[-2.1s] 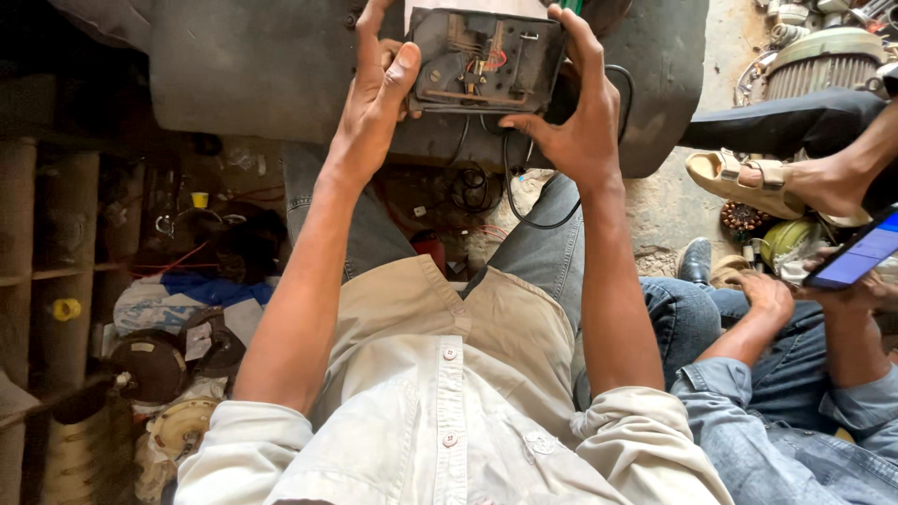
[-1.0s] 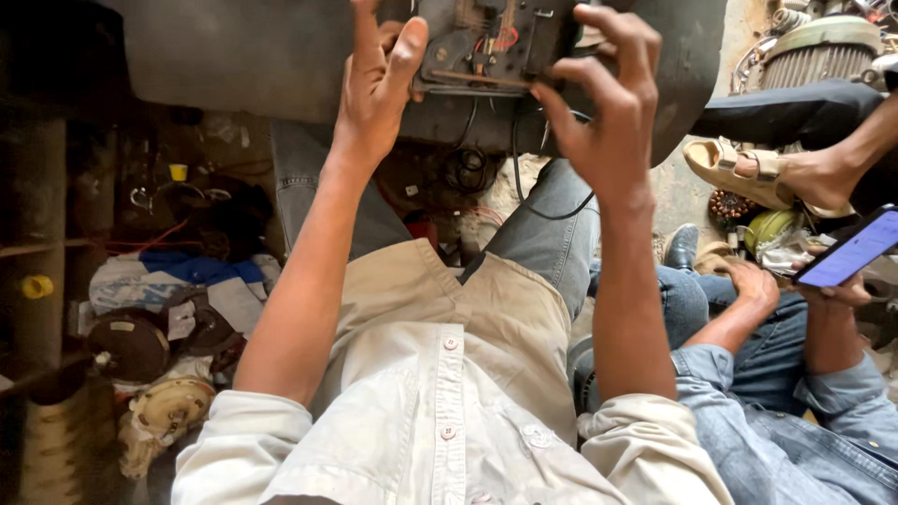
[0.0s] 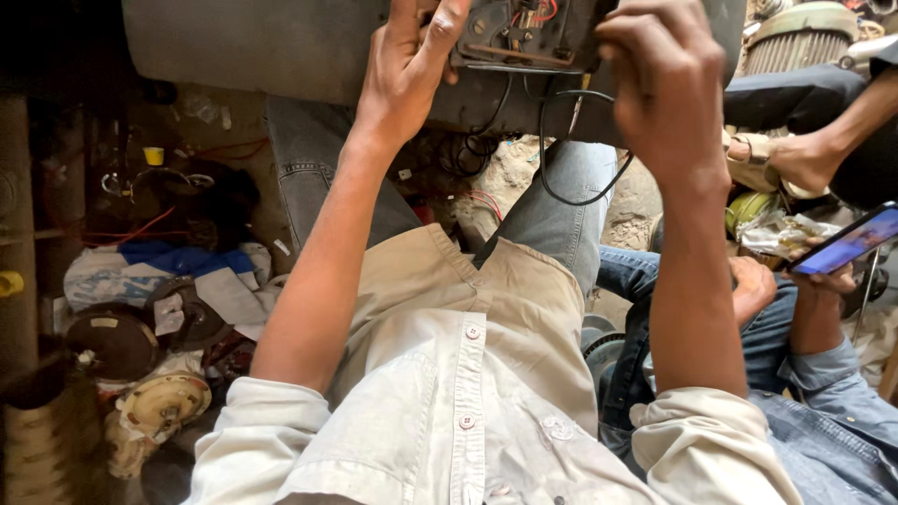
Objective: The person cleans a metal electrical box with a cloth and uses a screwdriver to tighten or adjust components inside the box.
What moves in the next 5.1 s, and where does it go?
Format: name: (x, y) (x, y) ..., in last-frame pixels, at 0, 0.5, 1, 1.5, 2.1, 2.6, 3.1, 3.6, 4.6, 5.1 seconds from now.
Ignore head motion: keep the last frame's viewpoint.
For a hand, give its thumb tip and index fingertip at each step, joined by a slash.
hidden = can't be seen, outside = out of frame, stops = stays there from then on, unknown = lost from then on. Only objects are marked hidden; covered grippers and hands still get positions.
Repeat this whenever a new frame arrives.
dark metal electrical box with cord: (522, 25) (532, 21) (546, 17) (543, 22) (540, 32) (544, 24) (539, 28) (539, 36) (599, 52) (629, 52)
left hand: (451, 22)/outside (453, 13)/outside (460, 23)/outside (469, 23)/outside (471, 55)/outside (466, 48)/outside (469, 41)/outside (490, 55)/outside (625, 144)/(565, 61) (642, 165)/(621, 107)
right hand: (606, 54)/(614, 34) (544, 75)/outside (547, 78)/outside (548, 82)/outside (559, 71)/outside (562, 68)/outside (571, 64)/outside (580, 80)/outside outside (610, 8)/outside

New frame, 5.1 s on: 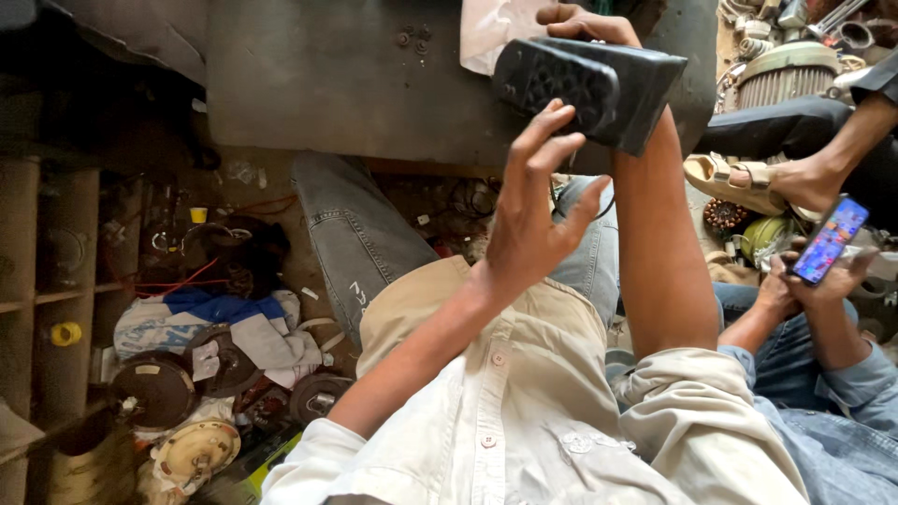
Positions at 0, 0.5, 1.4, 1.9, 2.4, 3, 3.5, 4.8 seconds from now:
dark metal electrical box with cord: (589, 93) (562, 86) (493, 72) (481, 70) (474, 76) (472, 62) (476, 67) (477, 78)
left hand: (605, 182)/(575, 133) (575, 155)/(511, 73) (431, 121)/(426, 80) (430, 117)/(407, 74) (426, 110)/(404, 71) (416, 96)/(394, 56) (416, 100)/(392, 61) (421, 134)/(371, 42)
right hand: (576, 60)/(567, 35) (587, 9)/(568, 16) (572, 44)/(577, 14) (619, 115)/(627, 95) (616, 151)/(638, 126) (577, 147)/(594, 119) (525, 133)/outside (500, 126)/(534, 33)

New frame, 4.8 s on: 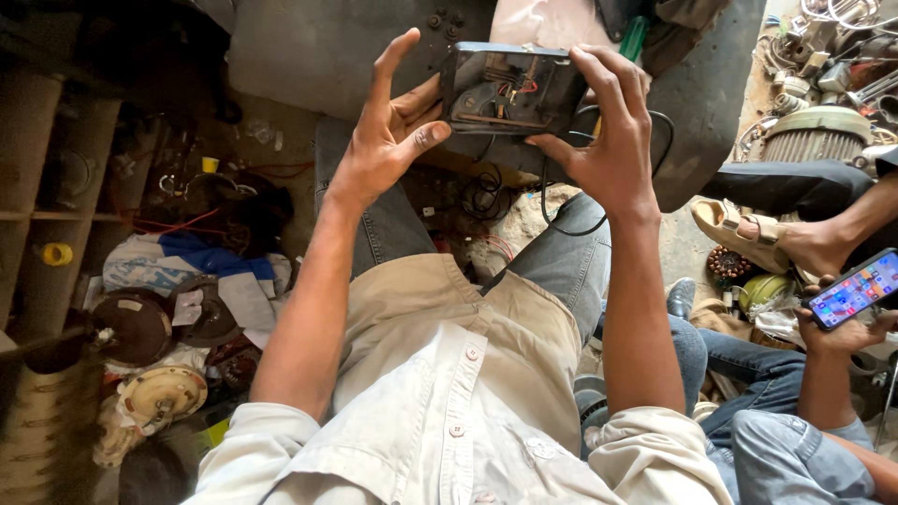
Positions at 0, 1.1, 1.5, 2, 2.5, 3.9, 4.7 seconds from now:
left hand: (447, 136)/(412, 35) (452, 130)/(417, 48) (458, 126)/(422, 35) (454, 120)/(421, 39) (451, 132)/(424, 43) (441, 103)/(412, 42) (439, 103)/(404, 52)
right hand: (525, 139)/(576, 54) (524, 136)/(579, 55) (530, 134)/(580, 48) (546, 131)/(589, 42) (521, 139)/(585, 55) (523, 127)/(585, 71) (520, 131)/(589, 90)

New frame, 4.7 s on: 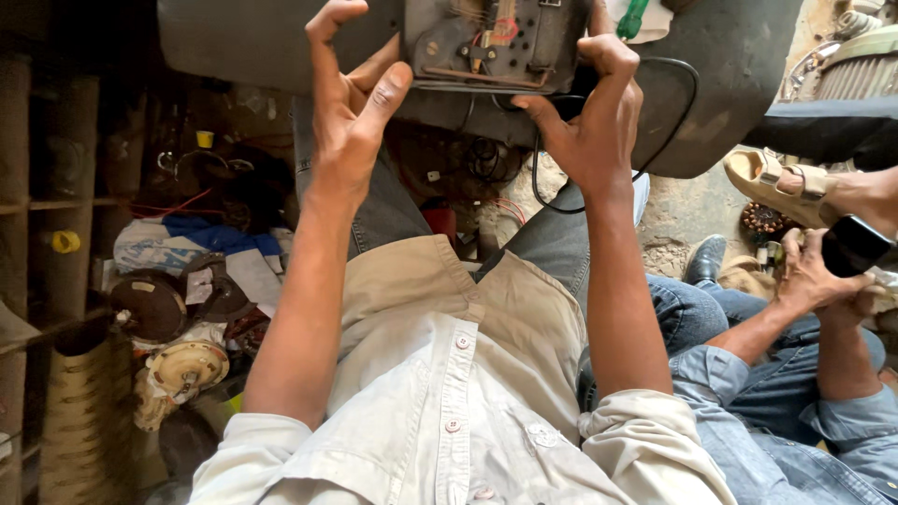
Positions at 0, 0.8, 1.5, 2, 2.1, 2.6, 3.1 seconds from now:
dark metal electrical box with cord: (488, 38) (491, 36) (493, 32) (491, 29) (493, 27) (500, 41) (506, 64)
left hand: (407, 78)/(361, 18) (405, 83)/(369, 28) (408, 85)/(378, 24) (410, 81)/(383, 24) (409, 78)/(385, 27) (424, 109)/(387, 39) (453, 141)/(412, 74)
right hand: (511, 101)/(590, 47) (511, 96)/(585, 48) (520, 89)/(559, 78) (522, 83)/(553, 80) (523, 84)/(552, 82) (519, 105)/(556, 86) (538, 110)/(562, 85)

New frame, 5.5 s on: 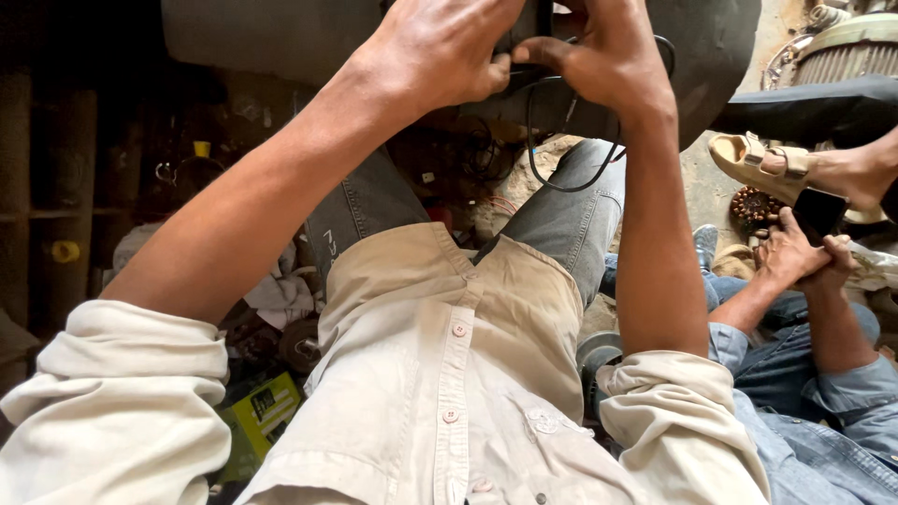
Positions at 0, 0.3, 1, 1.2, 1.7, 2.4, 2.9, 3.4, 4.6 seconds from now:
dark metal electrical box with cord: (512, 21) (519, 16) (488, 6) (487, 3) outside (485, 17) (486, 22) (513, 28) (477, 30)
right hand: (524, 53)/outside (515, 60)/outside (504, 43)/outside (509, 34)/outside (526, 8)/outside (582, 4)/outside (562, 52)/(565, 22) (566, 48)/(572, 22) (514, 93)/outside

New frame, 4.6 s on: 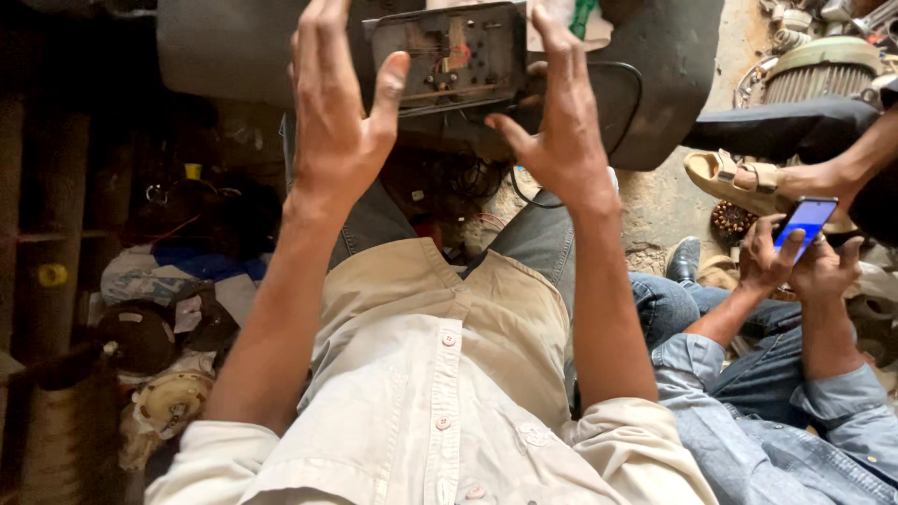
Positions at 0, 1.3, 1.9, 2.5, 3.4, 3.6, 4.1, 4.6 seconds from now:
dark metal electrical box with cord: (449, 59) (506, 134) (478, 95) (475, 96) (464, 101) (473, 99) stops
left hand: (405, 63)/(361, 4) (457, 200)/(467, 158) (415, 116)/(380, 62) (412, 111)/(383, 70) (382, 76)/(375, 89) (387, 82)/(383, 90) (391, 92)/(369, 94) (395, 89)/(365, 92)
right hand: (489, 117)/(543, 13) (606, 114)/(596, 111) (584, 71)/(561, 63) (573, 67)/(554, 55) (543, 66)/(537, 59) (550, 60)/(542, 58) (553, 63)/(546, 68) (554, 66)/(546, 68)

